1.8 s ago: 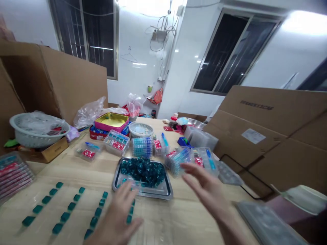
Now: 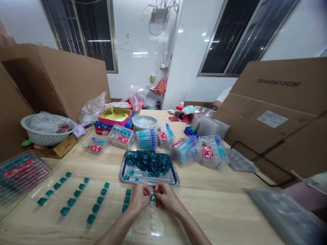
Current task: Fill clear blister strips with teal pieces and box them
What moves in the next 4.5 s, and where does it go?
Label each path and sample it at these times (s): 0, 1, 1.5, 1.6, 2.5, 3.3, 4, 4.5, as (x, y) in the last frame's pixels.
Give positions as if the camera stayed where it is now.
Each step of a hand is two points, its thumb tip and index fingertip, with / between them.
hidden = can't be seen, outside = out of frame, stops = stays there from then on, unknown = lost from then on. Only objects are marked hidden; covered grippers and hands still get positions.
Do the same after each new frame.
teal square piece: (153, 197) (151, 204) (150, 205) stops
teal square piece: hidden hidden hidden hidden (155, 189) (151, 187) (154, 195) (151, 198)
left hand: (152, 198)/(151, 195) (148, 208)/(152, 205) (147, 208)/(151, 201) (147, 207)/(150, 199) (150, 195)/(154, 192) (148, 190)/(149, 195) (130, 173)/(132, 177) (127, 171)/(128, 177)
right hand: (154, 194)/(156, 191) (158, 199)/(155, 199) (163, 177)/(159, 177) (162, 179)/(159, 178) (157, 190)/(158, 189) (154, 189)/(154, 189) (158, 194)/(158, 196) (154, 193)/(153, 198)

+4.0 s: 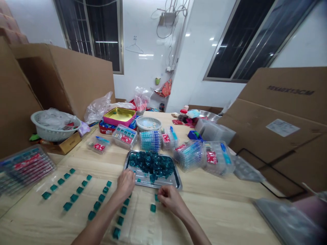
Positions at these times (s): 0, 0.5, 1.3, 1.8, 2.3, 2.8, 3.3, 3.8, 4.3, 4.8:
teal square piece: hidden hidden hidden (151, 180) (155, 189) (153, 194) stops
teal square piece: hidden hidden hidden hidden hidden hidden hidden hidden (155, 182) (155, 201)
left hand: (133, 173)/(134, 178) (130, 171)/(130, 177) (152, 201)/(156, 206) (149, 199)/(154, 200) (153, 193)/(155, 189) (157, 201)/(154, 200) (159, 210)/(156, 207) (154, 213)/(159, 216) (151, 195)/(152, 191) (155, 204)/(154, 198)
right hand: (160, 196)/(160, 198) (156, 195)/(155, 200) (157, 200)/(153, 206) (155, 181)/(149, 180) (155, 194)/(156, 185) (157, 204)/(160, 194) (158, 209)/(161, 203) (161, 194)/(160, 195) (157, 185)/(158, 185) (155, 206)/(160, 203)

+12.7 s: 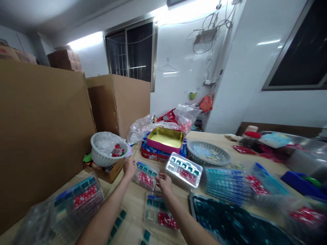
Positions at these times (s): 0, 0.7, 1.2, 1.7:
clear box with red card and blue pen: (145, 176) (146, 182) stops
left hand: (134, 165)/(135, 163) outside unknown
right hand: (154, 175)/(155, 175) (189, 228)/(188, 229) unknown

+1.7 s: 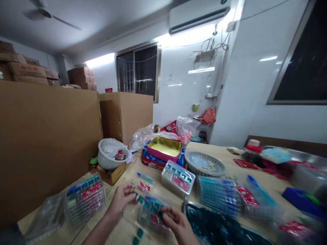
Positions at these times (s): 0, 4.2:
clear box with red card and blue pen: (144, 183) (80, 185)
left hand: (137, 195)/(136, 191) (88, 198)/(73, 185)
right hand: (163, 215)/(159, 211) (129, 196)/(130, 196)

